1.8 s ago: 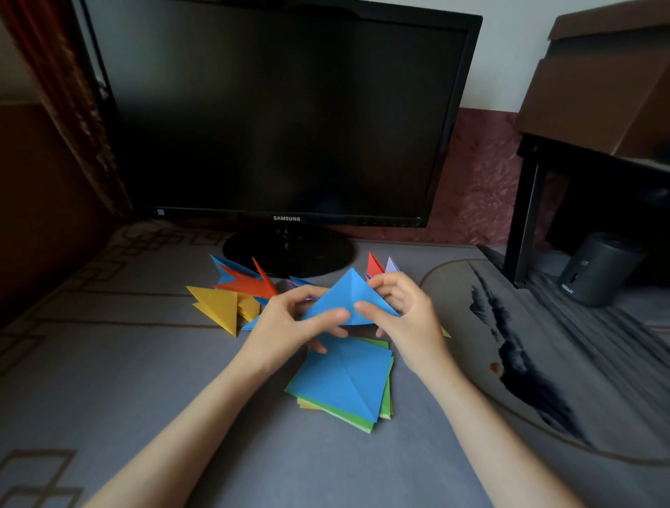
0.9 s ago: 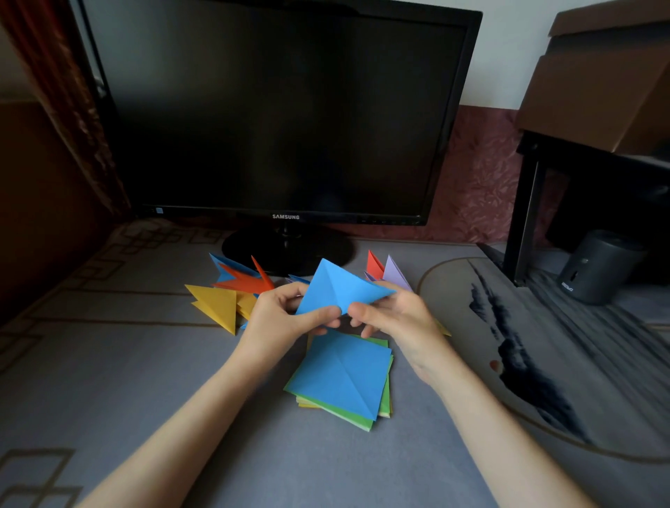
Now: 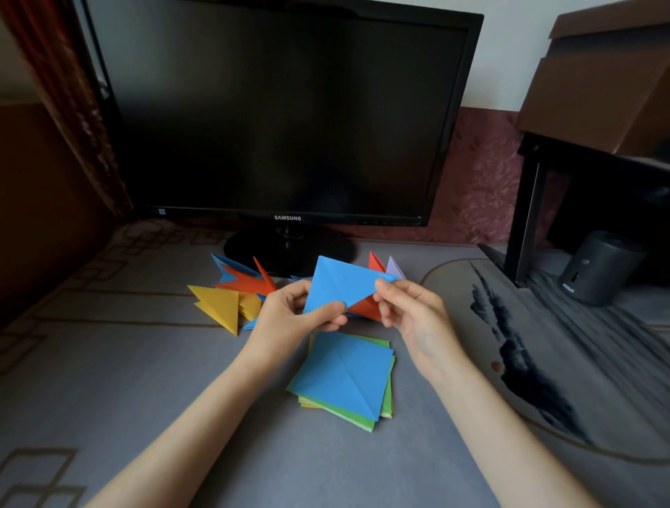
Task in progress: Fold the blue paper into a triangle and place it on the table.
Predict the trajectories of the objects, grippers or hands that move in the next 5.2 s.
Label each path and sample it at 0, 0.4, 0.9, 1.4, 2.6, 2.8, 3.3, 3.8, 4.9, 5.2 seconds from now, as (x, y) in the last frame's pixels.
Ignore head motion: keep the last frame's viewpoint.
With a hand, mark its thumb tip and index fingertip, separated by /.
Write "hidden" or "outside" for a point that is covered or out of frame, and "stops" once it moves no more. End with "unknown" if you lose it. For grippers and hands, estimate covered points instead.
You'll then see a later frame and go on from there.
blue origami paper: (340, 285) (336, 284) (353, 285) (367, 284) (349, 298) (354, 301) (354, 306) (351, 316) (343, 333) (336, 323)
left hand: (342, 306)/(341, 290) (336, 306)/(333, 295) (351, 320)/(350, 295) (332, 349)/(359, 289) (341, 322)/(352, 303) (344, 321)/(357, 305) (345, 309)/(356, 310) (332, 295)/(336, 294) (350, 310)/(349, 310) (338, 296)/(336, 306)
right hand: (374, 285)/(374, 298) (401, 270)/(397, 282) (358, 300)/(357, 308) (372, 291)/(370, 293) (360, 295)/(361, 285) (361, 294)/(363, 284) (358, 297)/(359, 287) (353, 300)/(352, 297) (342, 318)/(340, 320) (341, 316)/(339, 327)

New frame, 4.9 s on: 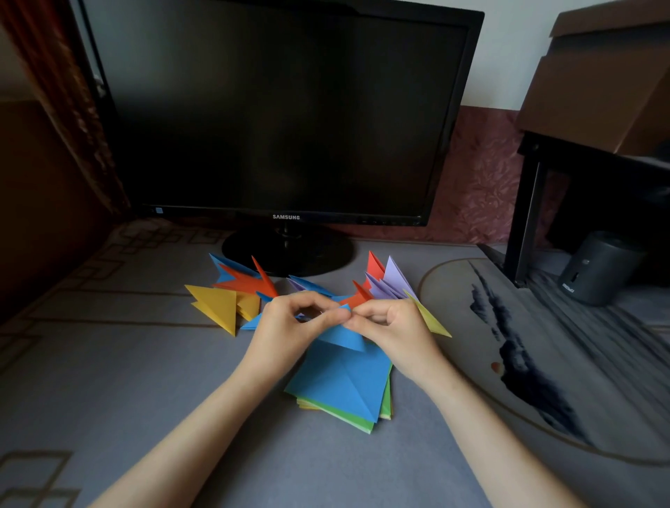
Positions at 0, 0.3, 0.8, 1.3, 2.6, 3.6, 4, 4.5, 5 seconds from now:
blue origami paper: (341, 334) (335, 324) (331, 322) (333, 317) (347, 315) (379, 329) stops
blue origami paper: (341, 376) (341, 376) (341, 376) (341, 376) (339, 365) (333, 312) (345, 296) (349, 300) (344, 299)
left hand: (349, 310)/(348, 310) (337, 296)/(335, 306) (326, 293)/(326, 305) (327, 289)/(326, 301) (336, 335)/(334, 314) (319, 299)/(320, 292) (320, 280)/(338, 291) (343, 318)/(339, 303) (346, 321)/(335, 310)
right hand: (341, 319)/(339, 320) (340, 316)/(337, 327) (338, 319)/(364, 345) (347, 307)/(367, 320) (346, 313)/(356, 308) (354, 344)/(332, 321) (350, 305)/(361, 313) (356, 304)/(366, 281) (354, 303)/(362, 281)

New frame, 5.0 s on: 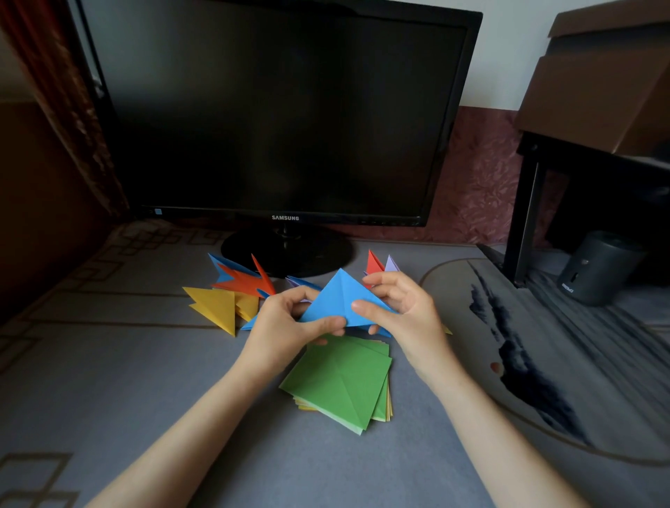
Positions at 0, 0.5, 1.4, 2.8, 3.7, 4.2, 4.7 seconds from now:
blue origami paper: (343, 300) (347, 290) (339, 292) (357, 290) (347, 291) (355, 294) (355, 306)
left hand: (345, 322)/(334, 310) (347, 314)/(339, 302) (336, 312)/(332, 298) (338, 299)/(342, 302) (331, 299)/(341, 292) (339, 309)/(346, 298) (335, 300)/(341, 304)
right hand: (353, 304)/(362, 282) (349, 307)/(362, 318) (398, 266)/(365, 288) (356, 298)/(355, 293) (347, 312)/(358, 310) (351, 301)/(357, 303) (348, 305)/(349, 295)

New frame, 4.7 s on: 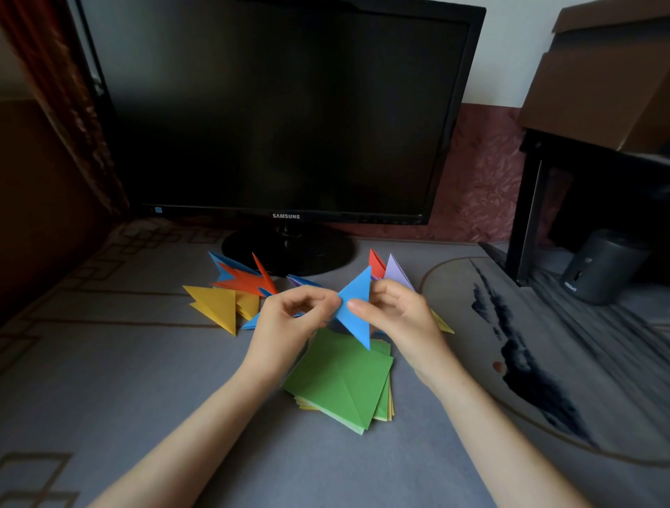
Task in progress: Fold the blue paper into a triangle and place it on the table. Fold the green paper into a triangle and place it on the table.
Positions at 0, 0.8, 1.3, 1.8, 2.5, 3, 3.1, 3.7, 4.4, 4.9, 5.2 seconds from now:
blue origami paper: (357, 305) (342, 326) (345, 337) (354, 333) (360, 319) (420, 271) (430, 272) (413, 313) (432, 295) stops
green origami paper: (339, 377) (339, 377) (339, 377) (339, 377) (339, 377) (339, 377) (339, 377) (338, 372) (327, 358) (336, 319) (329, 317)
left hand: (336, 299)/(342, 303) (344, 310)/(342, 312) (350, 317)/(350, 316) (349, 326)/(353, 328) (344, 317)/(347, 323) (335, 314)/(336, 320) (335, 312)/(334, 319) (341, 357)/(339, 320) (338, 317)/(335, 311) (328, 308)/(327, 300) (321, 298)/(325, 298)
right hand: (349, 304)/(351, 294) (352, 305)/(351, 293) (347, 311)/(347, 312) (350, 310)/(351, 307) (363, 310)/(365, 306) (432, 273)/(431, 268) (447, 273)/(443, 266) (429, 310)/(424, 307) (339, 333)/(342, 314) (354, 301)/(351, 275) (364, 338)/(329, 315)

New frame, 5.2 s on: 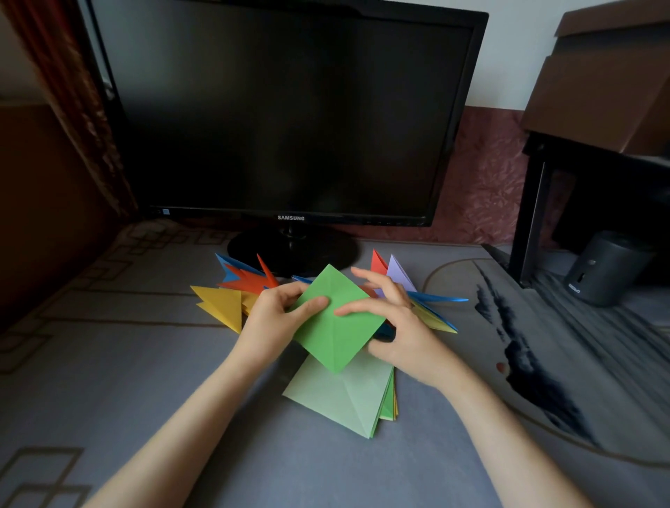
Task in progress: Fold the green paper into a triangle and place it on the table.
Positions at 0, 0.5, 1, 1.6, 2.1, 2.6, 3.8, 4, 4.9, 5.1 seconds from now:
green origami paper: (334, 317) (349, 304) (352, 304) (342, 290) (345, 288) (340, 283) (365, 292) (355, 298) (348, 285) (357, 285)
left hand: (326, 299)/(329, 299) (343, 282)/(349, 311) (348, 323)/(346, 307) (342, 314)/(335, 304) (345, 312)/(341, 300) (341, 310)/(335, 299) (334, 295)/(334, 277) (340, 312)/(339, 308) (331, 296)/(341, 289) (344, 302)/(348, 292)
right hand: (368, 339)/(334, 315) (352, 311)/(358, 310) (354, 312)/(367, 286) (343, 324)/(345, 312) (355, 302)/(351, 317) (380, 284)/(366, 300) (371, 296)/(367, 297) (358, 301)/(354, 297) (355, 308)/(353, 303) (359, 306)/(361, 300)

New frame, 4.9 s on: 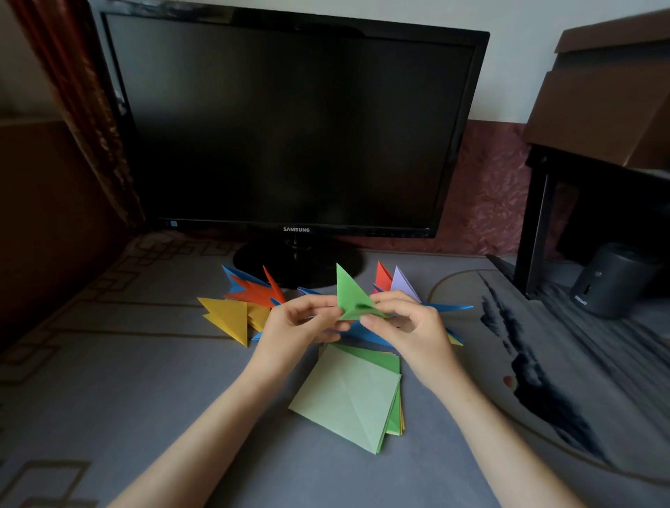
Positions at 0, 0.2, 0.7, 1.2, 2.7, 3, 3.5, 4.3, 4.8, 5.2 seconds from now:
green origami paper: (354, 297) (363, 298) (362, 317) (352, 337) (367, 338) (367, 337) (367, 335) (322, 319) (303, 320) (315, 324)
left hand: (336, 308)/(347, 301) (350, 315)/(354, 304) (342, 311)/(355, 311) (355, 319)/(359, 318) (354, 343)/(362, 317) (354, 341)/(352, 333) (357, 336)/(342, 330) (313, 315)/(308, 314) (295, 315)/(275, 306) (317, 309)/(309, 306)
right hand: (361, 320)/(358, 315) (364, 318)/(367, 312) (351, 331)/(351, 311) (366, 313)/(363, 312) (362, 317)/(362, 317) (364, 316)/(363, 315) (365, 316)/(364, 313) (360, 314)/(353, 321) (333, 383)/(337, 350) (338, 378)/(341, 346)

